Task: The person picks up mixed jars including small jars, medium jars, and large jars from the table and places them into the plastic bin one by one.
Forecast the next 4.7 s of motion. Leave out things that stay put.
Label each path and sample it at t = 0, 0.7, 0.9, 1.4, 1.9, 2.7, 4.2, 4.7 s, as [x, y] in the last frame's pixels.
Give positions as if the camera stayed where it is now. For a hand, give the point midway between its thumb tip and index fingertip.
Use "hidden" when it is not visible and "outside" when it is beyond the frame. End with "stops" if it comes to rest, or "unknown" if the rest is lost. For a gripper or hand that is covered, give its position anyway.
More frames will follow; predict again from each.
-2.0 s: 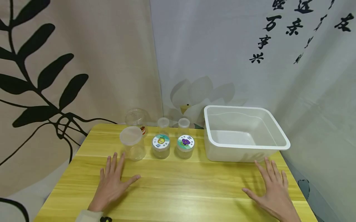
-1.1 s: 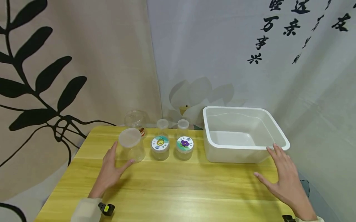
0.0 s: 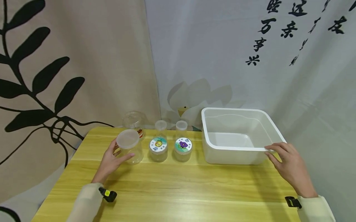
large clear jar with frosted lid: [130, 146] [130, 146] [131, 144] [131, 139] [135, 134] [145, 123] [171, 111] [186, 107]
left hand: [124, 144] [126, 143] [126, 141] [127, 135] [132, 131] [142, 122] [168, 109] [184, 106]

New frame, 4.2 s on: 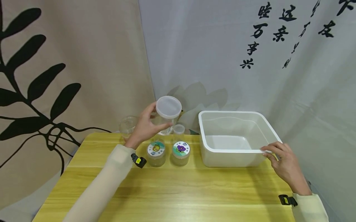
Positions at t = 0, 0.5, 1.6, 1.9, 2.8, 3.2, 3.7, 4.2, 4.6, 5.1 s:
large clear jar with frosted lid: [167, 115] [182, 110] [210, 103] [218, 103] [235, 146] stops
left hand: [164, 113] [180, 110] [208, 102] [217, 104] [212, 104] [202, 102] [186, 100] [175, 102] [167, 104] [155, 106]

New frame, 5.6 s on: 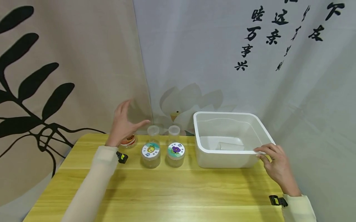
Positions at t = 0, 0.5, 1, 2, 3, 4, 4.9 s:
large clear jar with red-orange label: [126, 133] [126, 133] [126, 133] [127, 131] [125, 128] [129, 121] [143, 115]
left hand: [137, 110] [126, 114] [119, 122] [121, 129] [119, 127] [124, 120] [139, 114]

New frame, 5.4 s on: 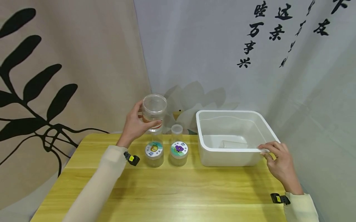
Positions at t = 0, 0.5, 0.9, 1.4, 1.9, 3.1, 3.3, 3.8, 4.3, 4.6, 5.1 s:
large clear jar with red-orange label: [154, 112] [165, 108] [173, 106] [184, 103] [193, 103] [217, 104] [220, 117] [243, 133] stops
left hand: [151, 110] [160, 107] [169, 106] [179, 104] [189, 103] [211, 105] [210, 105] [200, 103] [185, 101] [176, 100] [164, 106]

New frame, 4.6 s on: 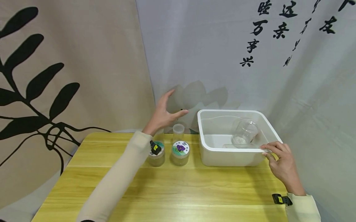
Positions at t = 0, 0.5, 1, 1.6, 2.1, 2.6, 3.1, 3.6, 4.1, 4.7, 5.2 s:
medium jar with pineapple lid: [156, 154] [156, 154] [156, 154] [156, 154] [156, 154] [160, 153] [161, 153] [158, 153] [159, 153] [167, 147] [170, 142]
left hand: [177, 100] [166, 105] unknown

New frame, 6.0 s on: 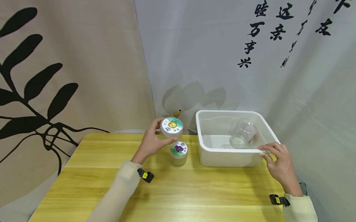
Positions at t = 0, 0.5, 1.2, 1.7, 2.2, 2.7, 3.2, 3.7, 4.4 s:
medium jar with pineapple lid: [171, 130] [181, 123] [195, 117] [205, 116] [212, 119] [213, 130] [210, 140] stops
left hand: [168, 128] [178, 122] [194, 117] [204, 117] [210, 119] [214, 121] [205, 118] [190, 112] [172, 115]

